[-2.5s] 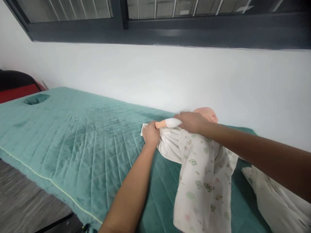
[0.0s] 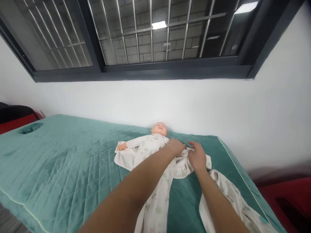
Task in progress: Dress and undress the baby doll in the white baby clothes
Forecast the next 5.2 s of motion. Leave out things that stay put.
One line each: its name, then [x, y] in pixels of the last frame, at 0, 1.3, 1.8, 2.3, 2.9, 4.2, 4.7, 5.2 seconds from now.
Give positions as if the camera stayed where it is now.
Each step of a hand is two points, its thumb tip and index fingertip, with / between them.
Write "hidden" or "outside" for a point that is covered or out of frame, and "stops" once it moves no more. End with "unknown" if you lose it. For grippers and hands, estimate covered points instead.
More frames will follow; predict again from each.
white patterned baby pants: [156, 191] [150, 172] [151, 180] [150, 183] [149, 191] [149, 196] [150, 196] [152, 197]
white baby shirt: [184, 165] [193, 166] stops
left hand: [182, 154]/[185, 150] [146, 139]/[149, 138] [151, 142]/[149, 141] [154, 140]/[153, 142] [153, 143]/[155, 143] [142, 152]/[143, 156] [146, 154]/[146, 158] [154, 159]/[148, 162]
right hand: [192, 152]/[189, 143] [167, 152]/[169, 147] [165, 153]/[168, 145] unknown

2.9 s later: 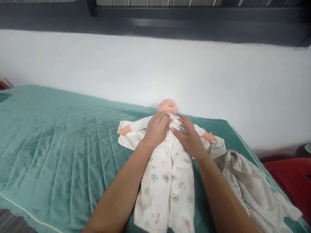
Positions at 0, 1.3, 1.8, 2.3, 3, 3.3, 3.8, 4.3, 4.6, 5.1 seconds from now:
white patterned baby pants: [167, 175] [167, 180] [168, 180] [168, 180] [169, 183] [168, 187] stops
left hand: [171, 121]/[171, 121] [159, 132]/[158, 136] [164, 134]/[160, 138] [172, 140]/[163, 143] [162, 144]/[153, 149] [154, 155]/[149, 162] [155, 154]/[151, 156] [158, 156]/[151, 157] [160, 159]/[152, 165] [159, 161]/[150, 171]
right hand: [172, 130]/[175, 120] [168, 133]/[174, 137] [171, 135]/[174, 136] [175, 138]/[174, 136] [175, 139]/[174, 137] [174, 141]/[173, 140] [180, 146]/[178, 147] [185, 158]/[185, 159] [185, 156]/[186, 155] [184, 155]/[186, 157]

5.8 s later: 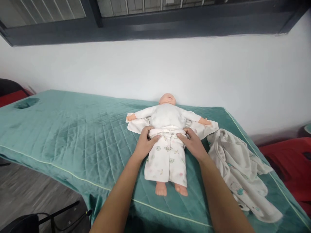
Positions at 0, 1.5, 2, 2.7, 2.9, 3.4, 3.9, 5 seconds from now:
white patterned baby pants: [166, 155] [168, 165] [168, 162] [166, 147] [166, 148] [167, 154] [168, 159] outside
left hand: [159, 136]/[155, 131] [158, 157]/[158, 150] [158, 150]/[158, 140] [159, 134]/[159, 127] [158, 135]/[159, 131] [164, 172]/[159, 150] [165, 177]/[161, 154] outside/[166, 205]
right hand: [178, 136]/[180, 135] [181, 161]/[183, 162] [178, 162]/[181, 147] [174, 142]/[177, 133] [174, 141]/[176, 135] [176, 145]/[177, 142] [170, 177]/[173, 158] outside/[181, 198]

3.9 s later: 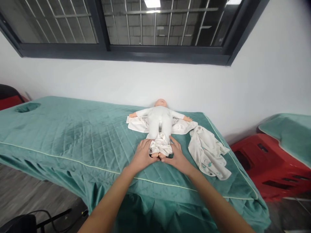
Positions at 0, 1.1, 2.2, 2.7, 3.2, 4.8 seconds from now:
white patterned baby pants: [160, 146] [162, 162] [192, 134] [202, 144] [171, 126] [149, 185]
left hand: [159, 159]/[155, 143] [152, 170]/[159, 159] unknown
right hand: [162, 157]/[164, 145] [179, 171]/[167, 154] unknown

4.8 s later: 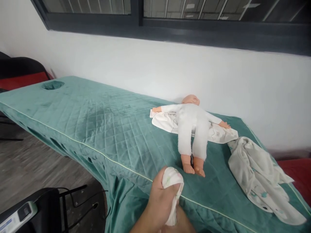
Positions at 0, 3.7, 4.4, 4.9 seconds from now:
white patterned baby pants: [173, 191] [225, 131] stops
white baby shirt: [216, 133] [159, 130] [174, 137] [163, 135]
left hand: [180, 182]/[174, 173] [178, 159]/[181, 151] [226, 177]/[234, 169] [186, 166]/[198, 148]
right hand: [151, 186]/[147, 185] [185, 130]/[188, 126] [187, 131]/[186, 127] [188, 166]/[182, 146]

